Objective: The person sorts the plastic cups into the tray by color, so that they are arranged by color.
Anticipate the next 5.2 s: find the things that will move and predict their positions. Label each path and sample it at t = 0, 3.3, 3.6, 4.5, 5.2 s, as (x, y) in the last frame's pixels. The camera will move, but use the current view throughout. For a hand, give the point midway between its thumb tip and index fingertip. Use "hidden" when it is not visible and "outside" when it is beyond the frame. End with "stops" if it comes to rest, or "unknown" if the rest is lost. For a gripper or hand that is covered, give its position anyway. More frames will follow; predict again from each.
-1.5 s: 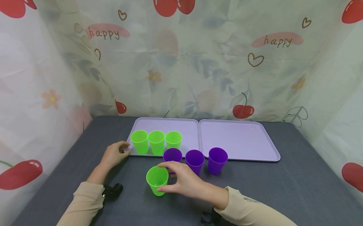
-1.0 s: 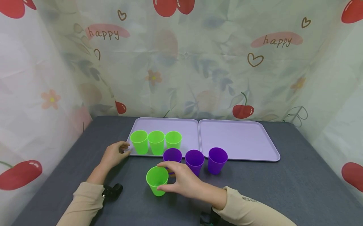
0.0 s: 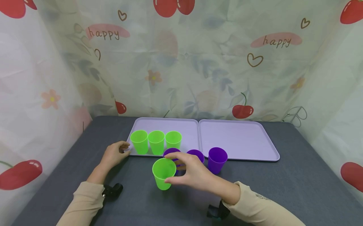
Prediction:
green plastic cup: (164, 173) (197, 130) (196, 131) (191, 139) (190, 142)
right hand: (166, 167) (198, 126) (196, 126) (191, 134) (190, 137)

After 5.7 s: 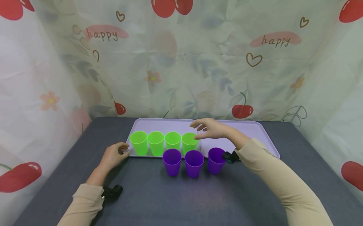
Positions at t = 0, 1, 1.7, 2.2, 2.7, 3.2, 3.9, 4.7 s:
left hand: (131, 148) (131, 148) (131, 148) (131, 148) (132, 136) (152, 141) (174, 155) (174, 153)
right hand: (192, 132) (232, 136) (266, 149) (268, 154) stops

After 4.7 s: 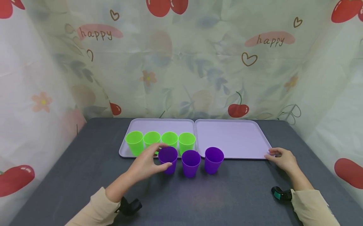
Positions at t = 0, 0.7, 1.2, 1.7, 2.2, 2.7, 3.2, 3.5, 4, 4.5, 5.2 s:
purple plastic cup: (168, 159) (167, 140) (182, 126) (198, 126) (206, 135) (208, 141) stops
left hand: (170, 153) (170, 136) (184, 124) (199, 123) (207, 130) (209, 137) (210, 140) (209, 139) (208, 138) (208, 137) (200, 143)

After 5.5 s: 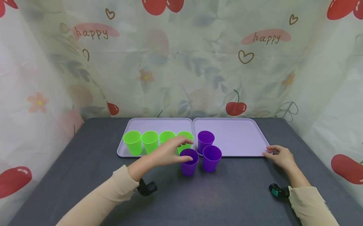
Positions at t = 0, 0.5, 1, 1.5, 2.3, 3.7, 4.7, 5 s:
purple plastic cup: (189, 162) (189, 161) (189, 162) (189, 162) (189, 153) (214, 129) (226, 137) (226, 141)
left hand: (192, 150) (189, 156) (190, 157) (190, 156) (190, 148) (214, 124) (226, 132) (225, 136)

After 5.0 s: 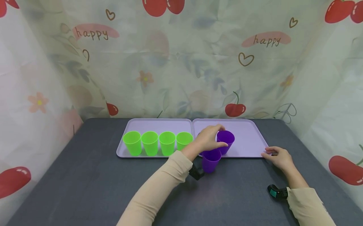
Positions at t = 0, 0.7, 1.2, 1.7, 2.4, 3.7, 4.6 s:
left hand: (224, 137) (223, 138) (219, 141) (210, 151) (211, 154) (212, 154) (215, 154)

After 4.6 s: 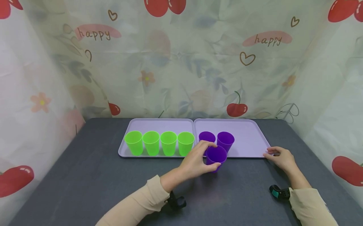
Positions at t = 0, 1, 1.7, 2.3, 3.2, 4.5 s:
purple plastic cup: (216, 158) (227, 152) (239, 145) (246, 142) (242, 143) (242, 143)
left hand: (217, 154) (227, 149) (238, 144) (244, 139) (240, 138) (242, 141)

